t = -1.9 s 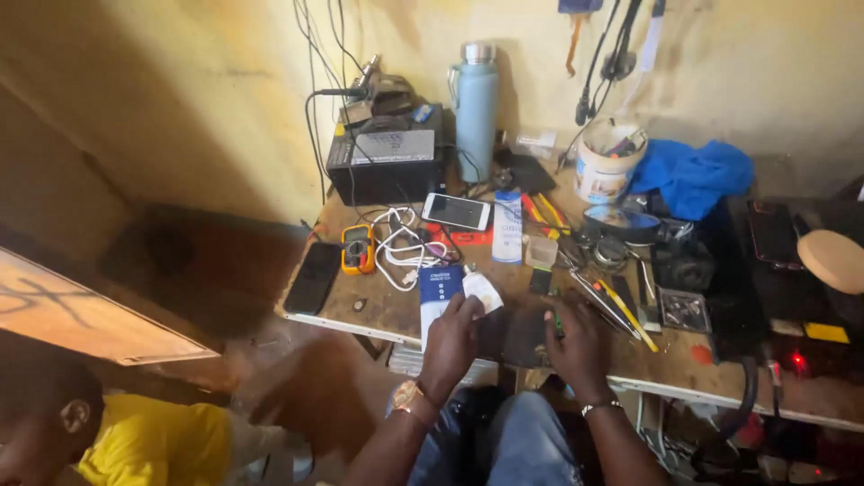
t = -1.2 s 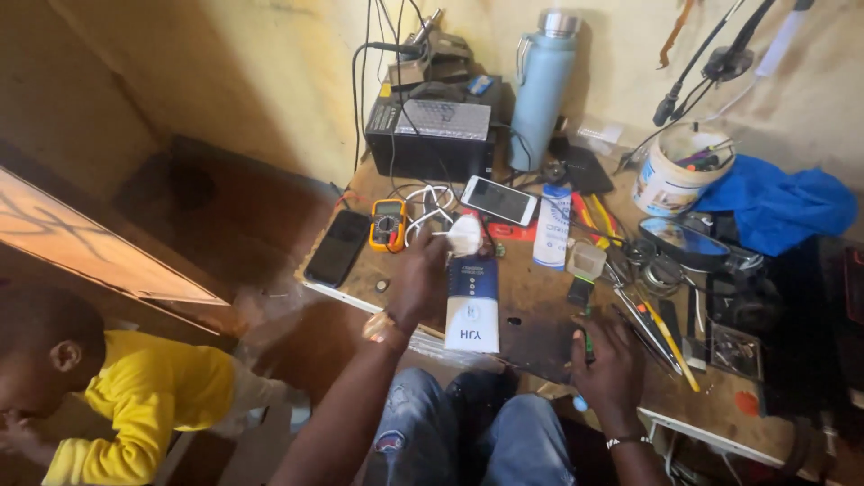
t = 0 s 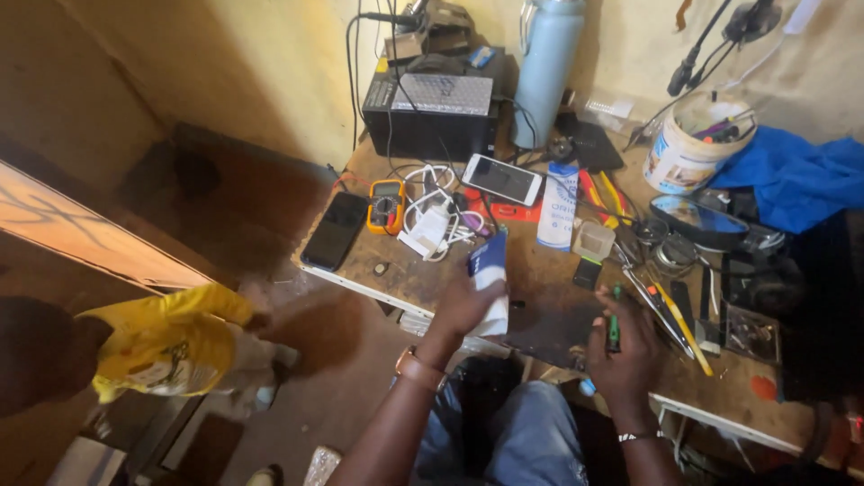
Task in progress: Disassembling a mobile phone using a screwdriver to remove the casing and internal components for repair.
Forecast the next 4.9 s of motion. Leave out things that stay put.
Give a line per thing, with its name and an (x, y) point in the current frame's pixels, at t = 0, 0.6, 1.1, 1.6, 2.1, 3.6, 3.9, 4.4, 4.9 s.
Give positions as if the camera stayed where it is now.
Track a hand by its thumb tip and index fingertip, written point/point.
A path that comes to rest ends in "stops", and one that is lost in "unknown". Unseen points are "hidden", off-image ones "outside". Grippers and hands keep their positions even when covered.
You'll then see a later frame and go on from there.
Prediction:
blue and white YJH pouch: (489, 281) (489, 288) (485, 283) (485, 285) (497, 286) (402, 277) (370, 264) (362, 233) (362, 233)
green screwdriver: (613, 325) (575, 371) (546, 375) (567, 375) (529, 342) (601, 324) (597, 324) stops
left hand: (504, 284)/(487, 256) (488, 285)/(516, 283) (473, 269)/(518, 295) (478, 272)/(517, 290) (502, 278)/(480, 258) (366, 277)/(360, 274) (350, 242)/(320, 237) (402, 321)/(404, 324) (467, 425)/(466, 383)
right hand: (607, 318)/(597, 294) (588, 360)/(551, 344) (546, 370)/(524, 321) (563, 368)/(546, 327) (519, 328)/(514, 337) (576, 304)/(579, 303) (576, 305)/(574, 302) (575, 302)/(571, 302) (574, 302)/(573, 312)

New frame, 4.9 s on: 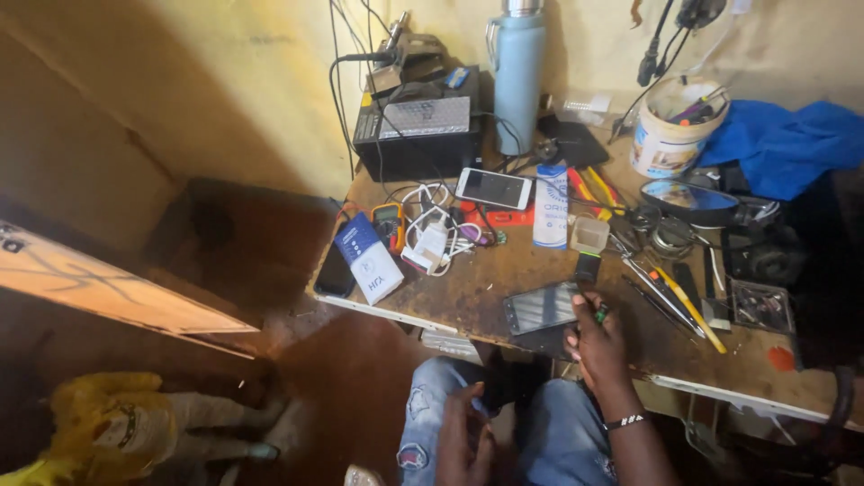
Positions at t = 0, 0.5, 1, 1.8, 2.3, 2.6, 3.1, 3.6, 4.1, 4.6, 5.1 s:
dark smartphone body: (544, 308) (541, 308) (541, 309) (486, 338) (487, 309) (495, 290) (500, 279) (498, 287) stops
green screwdriver: (599, 315) (599, 313) (601, 312) (572, 345) (590, 310) (599, 302) stops
left hand: (486, 427)/(480, 387) (454, 424)/(449, 391) (453, 422)/(451, 384) (503, 340)/(520, 345) (487, 297)/(471, 269) (506, 291)/(472, 247) (508, 282)/(464, 244) (502, 286)/(481, 250) (495, 290)/(484, 250) (494, 291)/(483, 249) (508, 291)/(484, 254)
right hand: (577, 296)/(578, 306) (576, 297)/(575, 302) (575, 298)/(576, 299) (557, 347)/(548, 315) (591, 329)/(579, 294) (528, 326)/(523, 302) (520, 315)/(518, 282) (522, 329)/(517, 302) (513, 327)/(505, 299) (511, 330)/(503, 299) (523, 333)/(512, 303)

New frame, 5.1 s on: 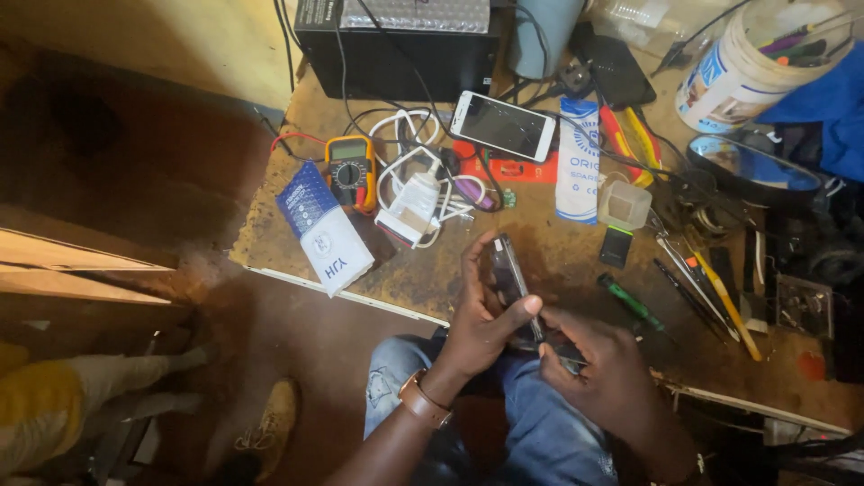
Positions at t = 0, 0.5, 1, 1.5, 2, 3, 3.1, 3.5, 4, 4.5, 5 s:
dark smartphone body: (517, 289) (516, 294) (525, 300) (525, 294) (530, 298) (528, 310) (528, 309) (528, 311) (529, 307) (530, 307) (523, 313)
left hand: (537, 298)/(497, 235) (536, 303)/(500, 233) (551, 321)/(520, 239) (545, 349)/(508, 236) (536, 352)/(520, 239) (541, 348)/(524, 237) (537, 349)/(523, 238) (541, 352)/(526, 243) (544, 324)/(520, 236) (539, 316)/(522, 234) (522, 327)/(514, 250)
right hand: (546, 349)/(534, 308) (550, 357)/(532, 321) (550, 353)/(538, 330) (546, 340)/(537, 300) (546, 304)/(533, 240) (535, 256)/(527, 255) (533, 256)/(528, 255) (540, 257)/(526, 252) (538, 256)/(523, 249) (531, 258)/(520, 246) (519, 268)/(511, 258)

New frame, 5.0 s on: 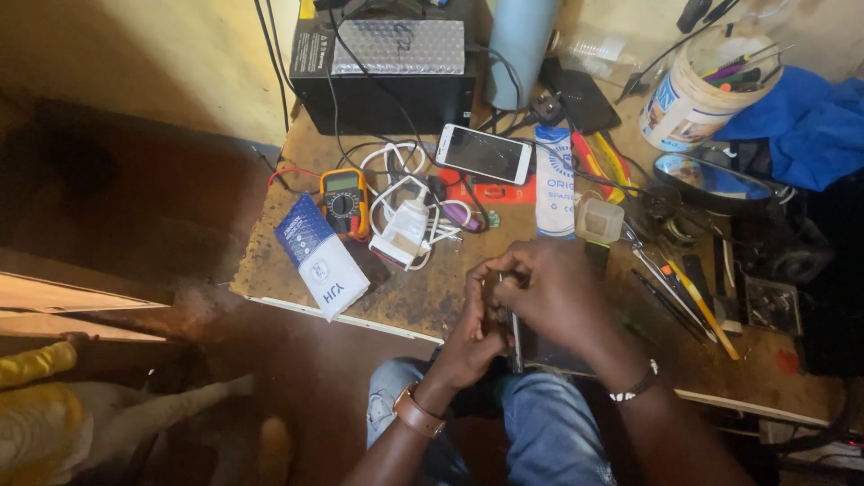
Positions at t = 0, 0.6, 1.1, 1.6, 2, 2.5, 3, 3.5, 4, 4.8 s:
dark smartphone body: (509, 324) (476, 304) (481, 305) (474, 302) (471, 300) (478, 295) (495, 303) (497, 303) (493, 307) (478, 297)
left hand: (509, 337)/(498, 266) (480, 306)/(470, 266) (489, 311)/(474, 271) (476, 308)/(507, 274) (472, 307)/(481, 253) (479, 299)/(489, 262) (496, 313)/(480, 250) (506, 319)/(481, 247) (497, 314)/(478, 253) (461, 296)/(486, 279)
right hand: (502, 281)/(495, 273) (513, 372)/(495, 307) (514, 356)/(498, 313) (511, 344)/(494, 310) (511, 345)/(491, 316) (525, 341)/(503, 311) (514, 353)/(517, 307) (518, 345)/(529, 297) (514, 359)/(520, 310) (567, 336)/(554, 307)

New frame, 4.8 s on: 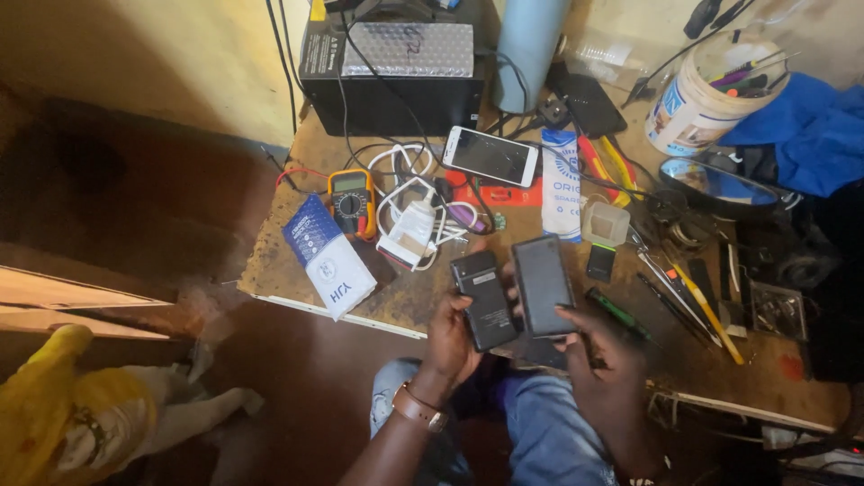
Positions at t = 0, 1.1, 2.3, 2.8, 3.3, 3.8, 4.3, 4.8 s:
dark smartphone body: (483, 300) (472, 301) (499, 318) (502, 324) (487, 312) (484, 305) (486, 294) (489, 297)
black phone battery: (487, 306) (475, 309) (500, 324) (505, 332) (569, 295) (534, 296) stops
green screwdriver: (617, 312) (617, 312) (617, 312) (617, 312) (617, 312) (617, 312) (641, 308) (641, 336)
left hand: (466, 299)/(491, 282) (444, 295)/(498, 276) (467, 295)/(500, 278) (482, 298)/(505, 291) (462, 294)/(500, 269) (456, 287)/(490, 259) (461, 270)/(495, 245) (455, 272)/(506, 261)
right hand: (572, 340)/(560, 311) (547, 354)/(539, 294) (515, 330)/(517, 298) (533, 331)/(526, 307) (608, 291)/(615, 273) (540, 265)/(532, 256) (606, 299)/(615, 284) (611, 317)/(619, 306)

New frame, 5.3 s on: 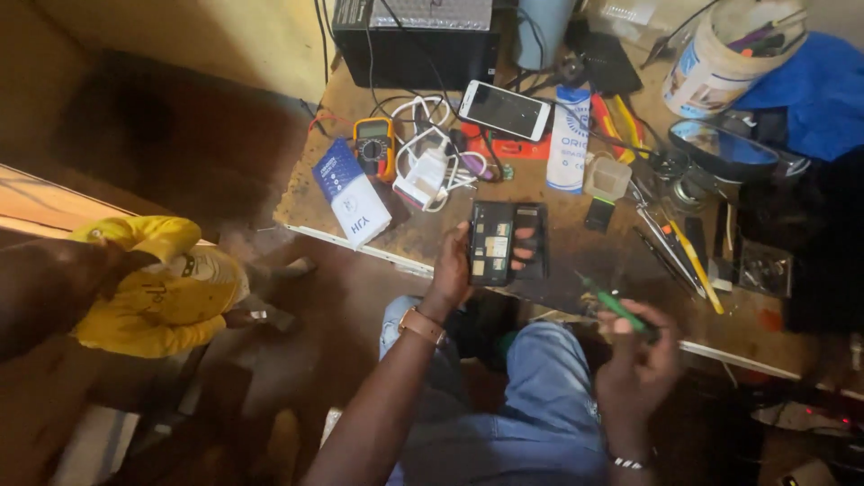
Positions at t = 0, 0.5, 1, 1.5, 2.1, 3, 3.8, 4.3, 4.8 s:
dark smartphone body: (491, 243) (494, 246) (497, 246) (481, 258) (491, 250) (488, 246) stops
green screwdriver: (618, 309) (508, 270) (494, 265) (486, 269) (501, 250) (495, 247) (477, 233) (470, 237) (478, 239)
left hand: (465, 223)/(517, 216) (460, 233)/(488, 223) (469, 228)/(495, 233) (449, 241)/(481, 222) (460, 238)/(491, 223) (449, 227)/(482, 202) (452, 223)/(487, 198) (453, 222)/(487, 213) (446, 216)/(496, 213)
right hand: (622, 318)/(630, 307) (519, 295)/(511, 270) (508, 280)/(503, 260) (498, 273)/(498, 250) (499, 261)/(498, 236) (500, 268)/(483, 237) (503, 254)/(487, 232) (499, 253)/(478, 229) (514, 245)/(503, 233)

